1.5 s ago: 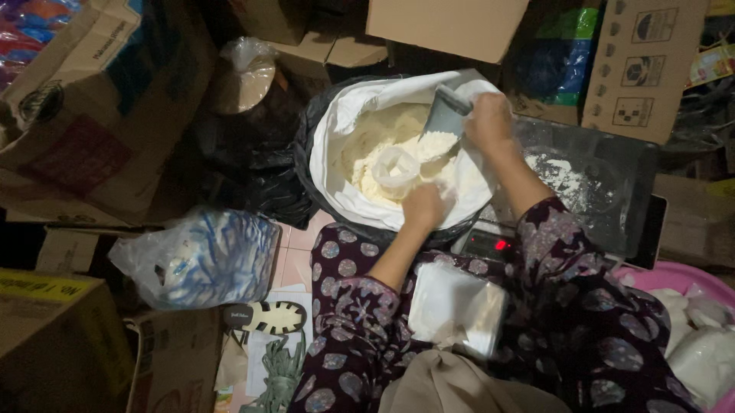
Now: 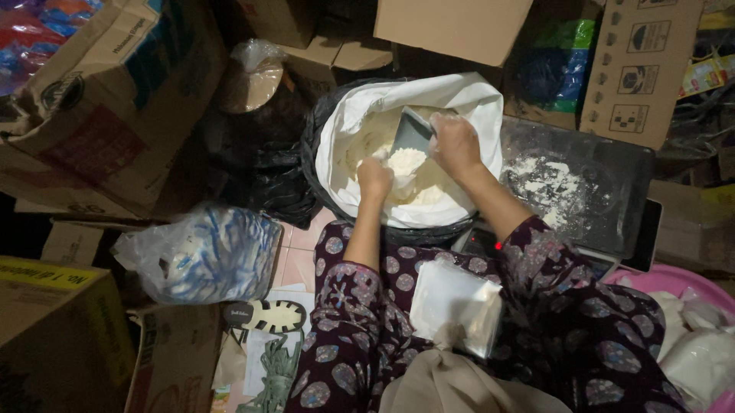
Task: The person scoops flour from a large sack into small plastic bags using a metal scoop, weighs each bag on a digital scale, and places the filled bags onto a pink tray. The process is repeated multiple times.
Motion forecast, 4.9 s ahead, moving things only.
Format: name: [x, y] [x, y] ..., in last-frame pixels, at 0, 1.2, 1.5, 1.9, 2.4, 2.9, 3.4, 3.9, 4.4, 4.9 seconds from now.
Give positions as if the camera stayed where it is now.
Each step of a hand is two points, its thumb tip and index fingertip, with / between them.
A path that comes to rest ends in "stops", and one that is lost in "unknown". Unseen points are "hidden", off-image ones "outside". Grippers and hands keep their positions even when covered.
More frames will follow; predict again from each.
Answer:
metal scoop: [411, 138] [435, 127] [440, 135] [427, 152] [440, 159] stops
small clear plastic bag of flour: [400, 179] [399, 174] [401, 171] [400, 171] [402, 170] [405, 172] [407, 172] [406, 173] [417, 166] [488, 147]
left hand: [385, 170]/[382, 168] [384, 170]/[379, 153] [384, 169]/[379, 152] [384, 170]/[381, 154] [388, 168]/[381, 157] [393, 166]/[393, 156] [387, 164]/[388, 150] [391, 172]/[390, 169] [400, 151]/[405, 145] [480, 114]/[486, 106]
right hand: [438, 133]/[436, 130] [465, 127]/[464, 114] [467, 136]/[467, 128] [443, 170]/[440, 154] [424, 156]/[427, 159] [419, 165]/[418, 164] [417, 154]/[426, 152] [417, 163]/[424, 166] [435, 149]/[439, 153] [525, 120]/[528, 127]

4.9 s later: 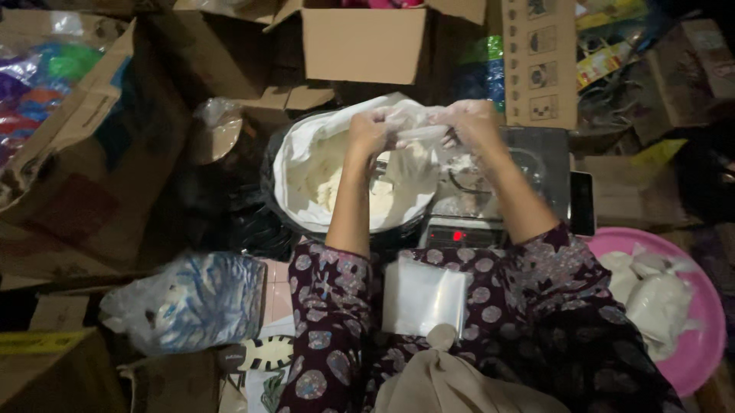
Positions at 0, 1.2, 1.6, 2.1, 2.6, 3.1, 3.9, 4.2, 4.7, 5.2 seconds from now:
small clear plastic bag of flour: [413, 147] [501, 151] [504, 150] [504, 151] [505, 150] [496, 155] stops
left hand: [400, 121]/[405, 114] [500, 124]/[498, 119] [505, 124]/[496, 120] [504, 125]/[496, 122] [501, 127]/[493, 124] [482, 130]/[487, 132] [492, 150]/[482, 142] [486, 137]/[480, 130] [485, 145]/[479, 143] [472, 142]/[474, 140]
right hand: [435, 117]/[439, 123] [531, 128]/[530, 130] [531, 126]/[532, 127] [531, 127]/[532, 127] [531, 126]/[532, 128] [527, 131]/[523, 133] [520, 133]/[508, 130] [508, 135]/[520, 121] [510, 143]/[506, 136] [521, 153]/[509, 142]

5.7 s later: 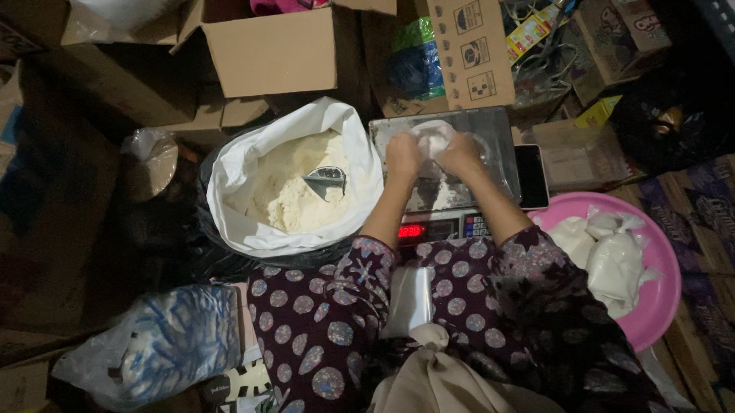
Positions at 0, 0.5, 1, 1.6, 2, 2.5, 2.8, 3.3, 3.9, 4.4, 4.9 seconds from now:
small clear plastic bag of flour: [432, 145] [432, 145] [433, 147] [432, 150] [428, 149] [432, 148] [430, 148] [402, 152] [438, 150] stops
left hand: [421, 143]/[414, 147] [424, 149]/[415, 150] [421, 155]/[421, 147] [412, 152]/[414, 146] [409, 145]/[406, 141] [418, 142]/[410, 140] [421, 140]/[408, 140] [370, 136]/[364, 139] [310, 185]/[310, 190] [313, 200]/[311, 195] [313, 203]/[311, 199]
right hand: [434, 151]/[434, 136] [432, 147]/[436, 131] [436, 154]/[429, 134] [443, 156]/[438, 138] [443, 150]/[432, 125] [451, 140]/[443, 125] [436, 142]/[435, 126] [403, 135]/[403, 121] [342, 185]/[337, 175] [337, 191]/[337, 188] [343, 175]/[343, 171]

